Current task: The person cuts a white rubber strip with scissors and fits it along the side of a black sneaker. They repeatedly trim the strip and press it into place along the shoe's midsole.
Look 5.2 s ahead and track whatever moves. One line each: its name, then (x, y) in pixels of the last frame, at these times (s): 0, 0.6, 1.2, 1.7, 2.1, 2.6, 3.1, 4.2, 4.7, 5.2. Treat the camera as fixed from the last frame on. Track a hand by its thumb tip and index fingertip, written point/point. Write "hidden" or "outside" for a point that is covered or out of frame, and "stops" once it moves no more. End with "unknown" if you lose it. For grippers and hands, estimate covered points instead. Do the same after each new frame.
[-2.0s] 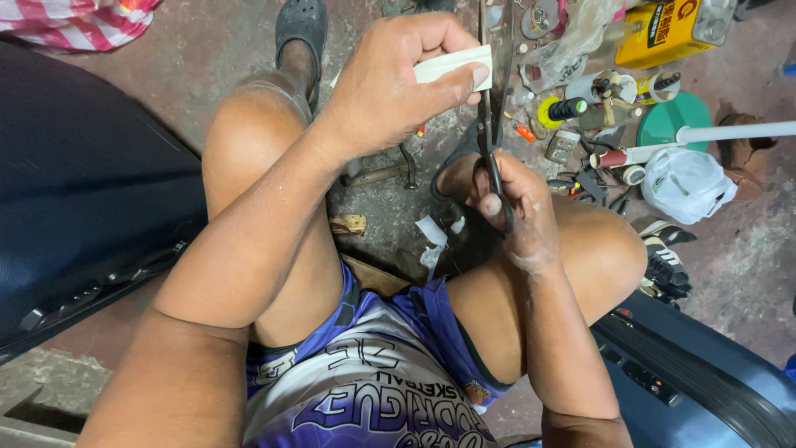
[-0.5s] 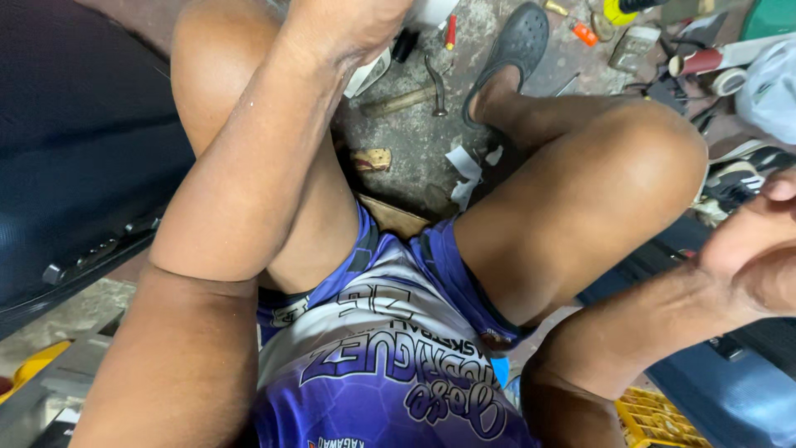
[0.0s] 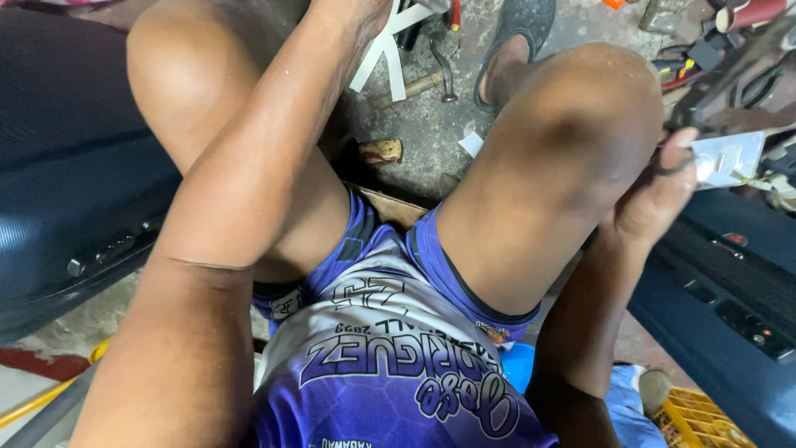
large dark metal scissors: (734, 68) hidden hidden (753, 92) outside outside outside outside stops
white rubber strip: (383, 44) (383, 44) (376, 64) outside outside outside outside outside outside outside
right hand: (690, 141)/(648, 142) (568, 133)/(555, 137) (556, 95)/(543, 107) (716, 139)/(679, 145) outside outside outside (422, 94)/(459, 101) (414, 90)/(452, 103) (418, 90)/(451, 106)

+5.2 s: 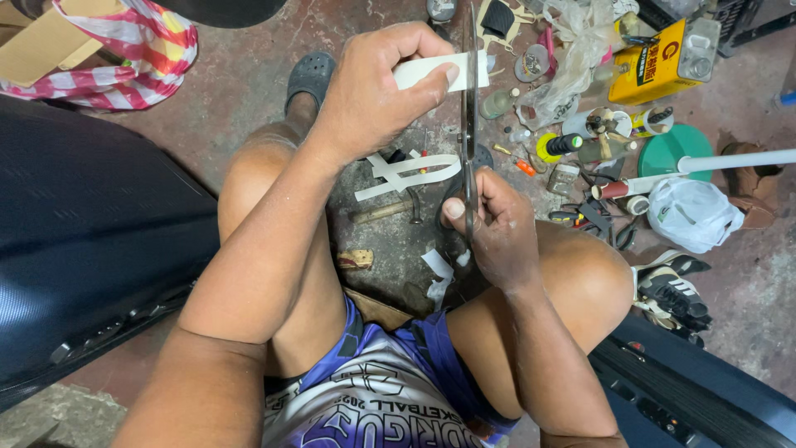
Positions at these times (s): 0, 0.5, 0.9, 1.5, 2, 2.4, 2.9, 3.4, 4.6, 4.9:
white rubber strip: (442, 71) (440, 70) (440, 71) (442, 73) (445, 77) (443, 75) (446, 87) stops
left hand: (451, 74)/(446, 65) (449, 74)/(445, 65) (450, 74)/(445, 65) (450, 76)/(444, 69) (452, 81)/(445, 78) (451, 79)/(442, 76) (451, 93)/(443, 90) stops

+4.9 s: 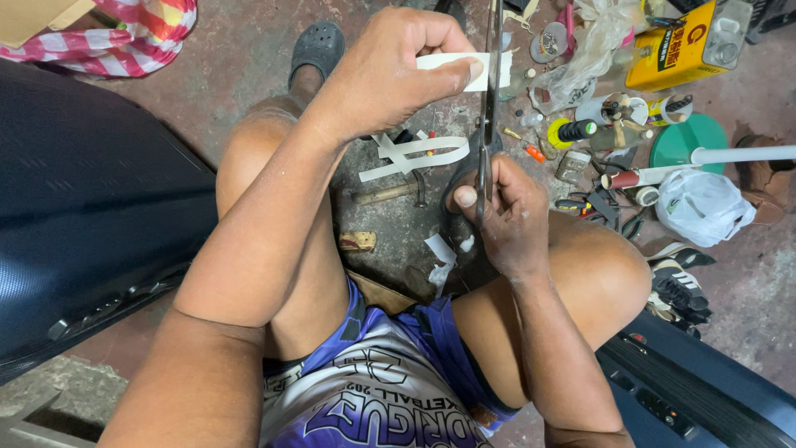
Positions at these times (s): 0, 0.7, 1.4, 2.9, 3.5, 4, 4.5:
large dark metal scissors: (486, 127) (484, 129) (484, 130) (487, 125) (529, 99) (546, 89) (561, 77)
white rubber strip: (463, 68) (467, 80) (470, 80) (463, 74) (468, 72) (513, 89) (513, 107)
left hand: (468, 73)/(462, 70) (469, 80)/(464, 87) (470, 81)/(463, 88) (469, 73)/(464, 76) (469, 65)/(469, 71) (499, 82)/(512, 74) (507, 100)/(515, 86)
right hand: (456, 190)/(473, 199) (454, 187)/(477, 202) (455, 187)/(475, 200) (460, 185)/(475, 194) (485, 160)/(488, 165) (485, 146)/(489, 115) (496, 133)/(500, 111)

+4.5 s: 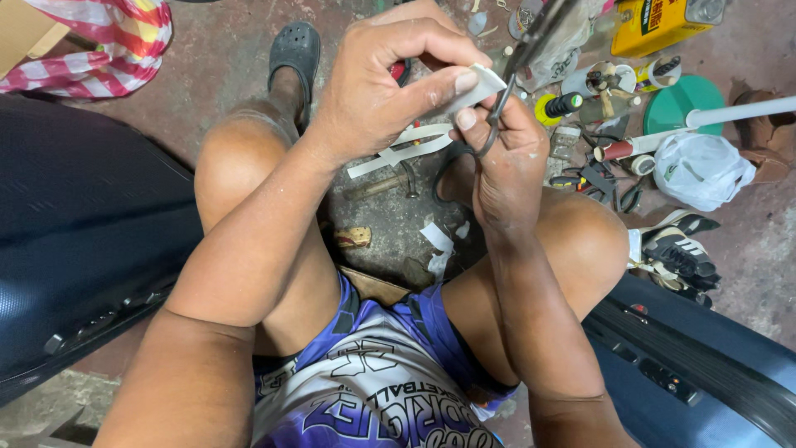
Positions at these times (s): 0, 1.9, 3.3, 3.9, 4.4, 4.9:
large dark metal scissors: (525, 52) (518, 86) (553, 56) (560, 50) (506, 77) (464, 113)
white rubber strip: (476, 88) (487, 121) (472, 108) (482, 107) (438, 59) (414, 39)
left hand: (465, 82)/(472, 67) (418, 126)/(443, 113) (478, 82)/(480, 89) (478, 109)/(481, 110) (445, 63)/(440, 57) (419, 39)/(416, 31)
right hand: (466, 116)/(469, 94) (500, 88)/(484, 85) (518, 96)/(514, 99) (524, 98)/(521, 104) (496, 142)/(492, 149) (453, 193)/(475, 192)

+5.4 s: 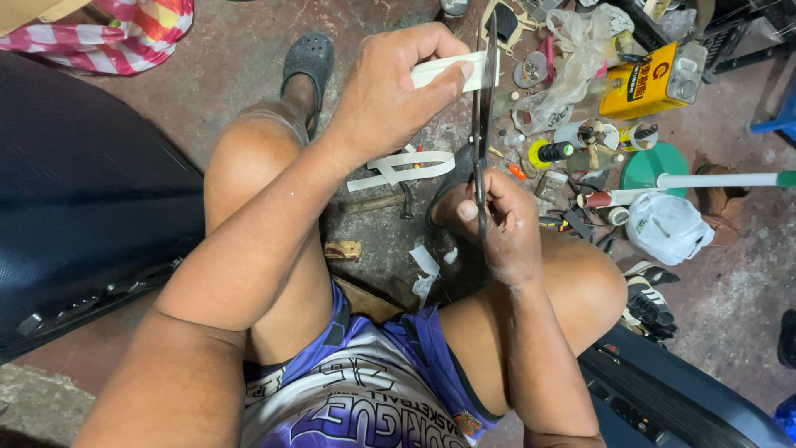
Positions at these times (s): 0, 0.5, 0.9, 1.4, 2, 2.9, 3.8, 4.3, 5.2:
large dark metal scissors: (479, 139) (476, 137) (510, 135) hidden hidden hidden hidden hidden hidden
white rubber strip: (455, 71) (452, 72) (446, 47) (379, 97) (395, 111) (406, 109) (513, 90) (520, 98) (512, 104)
black sneaker with red insole: (416, 111) (416, 111) (416, 111) (416, 111) (416, 111) (416, 111) (386, 98) (385, 117) (399, 92)
left hand: (463, 70)/(459, 65) (461, 71)/(456, 67) (442, 47)/(449, 47) (354, 67)/(351, 74) (325, 66)/(324, 75) outside/(172, 7) (388, 110)/(384, 108) (400, 122)/(390, 103) (401, 79)/(397, 81)
right hand: (458, 201)/(479, 211) (451, 202)/(476, 215) (494, 189)/(502, 200) (553, 257)/(553, 266) (510, 217)/(506, 227) (635, 121)/(601, 130) (513, 119)/(511, 112) (514, 138)/(518, 123) (534, 128)/(529, 118)

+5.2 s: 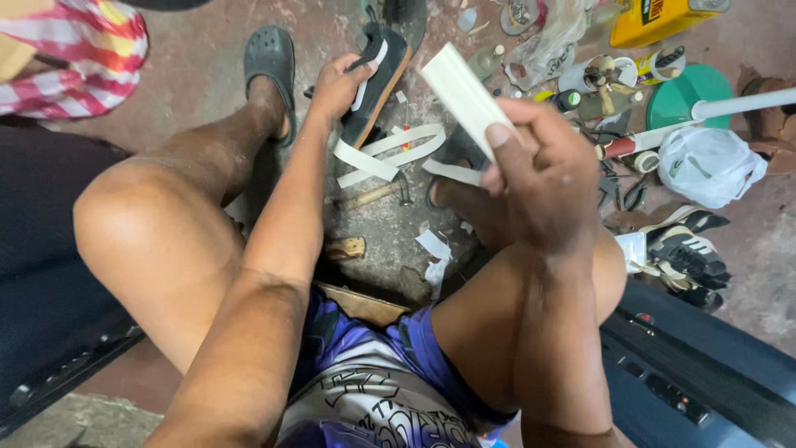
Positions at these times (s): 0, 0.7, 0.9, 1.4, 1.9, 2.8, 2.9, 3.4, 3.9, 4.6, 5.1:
white rubber strip: (470, 102) (507, 166) (482, 194) (436, 223) (421, 211) (423, 218) (435, 214) (408, 250) (373, 372) (281, 386) (265, 370)
black sneaker with red insole: (374, 77) (379, 96) (387, 124) (376, 155) (387, 155) (391, 150) (400, 148) (355, 181) (333, 299) (235, 324) (198, 338)
left hand: (371, 66)/(369, 67) (384, 93)/(377, 72) (368, 110)/(384, 81) (360, 144)/(393, 93) (374, 154)/(390, 114) (405, 207)/(402, 116) (410, 211)/(403, 106) (350, 258)/(384, 144) (275, 400)/(295, 278) (189, 390)/(179, 299) (154, 407)/(153, 309)
right hand: (500, 129)/(495, 114) (522, 149)/(523, 159) (492, 173)/(511, 187) (443, 210)/(471, 217) (430, 199)/(461, 210) (438, 199)/(465, 213) (439, 197)/(466, 211) (440, 246)/(455, 225) (396, 357)/(429, 334) (313, 385)/(304, 371) (318, 348)/(327, 330)

